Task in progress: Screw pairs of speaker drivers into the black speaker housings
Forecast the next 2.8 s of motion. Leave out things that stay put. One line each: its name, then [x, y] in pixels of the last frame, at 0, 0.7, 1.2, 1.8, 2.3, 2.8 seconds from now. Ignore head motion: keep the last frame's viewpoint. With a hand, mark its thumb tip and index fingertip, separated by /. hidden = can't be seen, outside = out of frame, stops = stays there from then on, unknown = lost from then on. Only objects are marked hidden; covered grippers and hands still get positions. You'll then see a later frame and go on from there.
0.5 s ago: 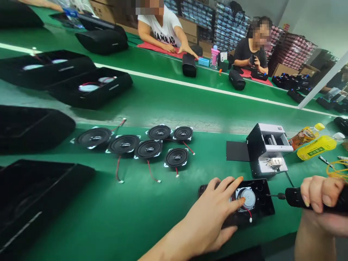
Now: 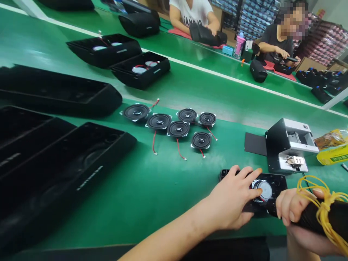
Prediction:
black electric screwdriver with yellow cord: [318, 216] [314, 207] [306, 226] outside outside outside
left hand: [252, 216]/[260, 195] [253, 217]/[260, 194] [252, 218]/[259, 195] [243, 212]/[257, 192] [232, 206]/[253, 190] unknown
right hand: [319, 198]/[296, 223] [309, 197]/[290, 214] [294, 211]/[279, 222] outside outside/[324, 153] outside

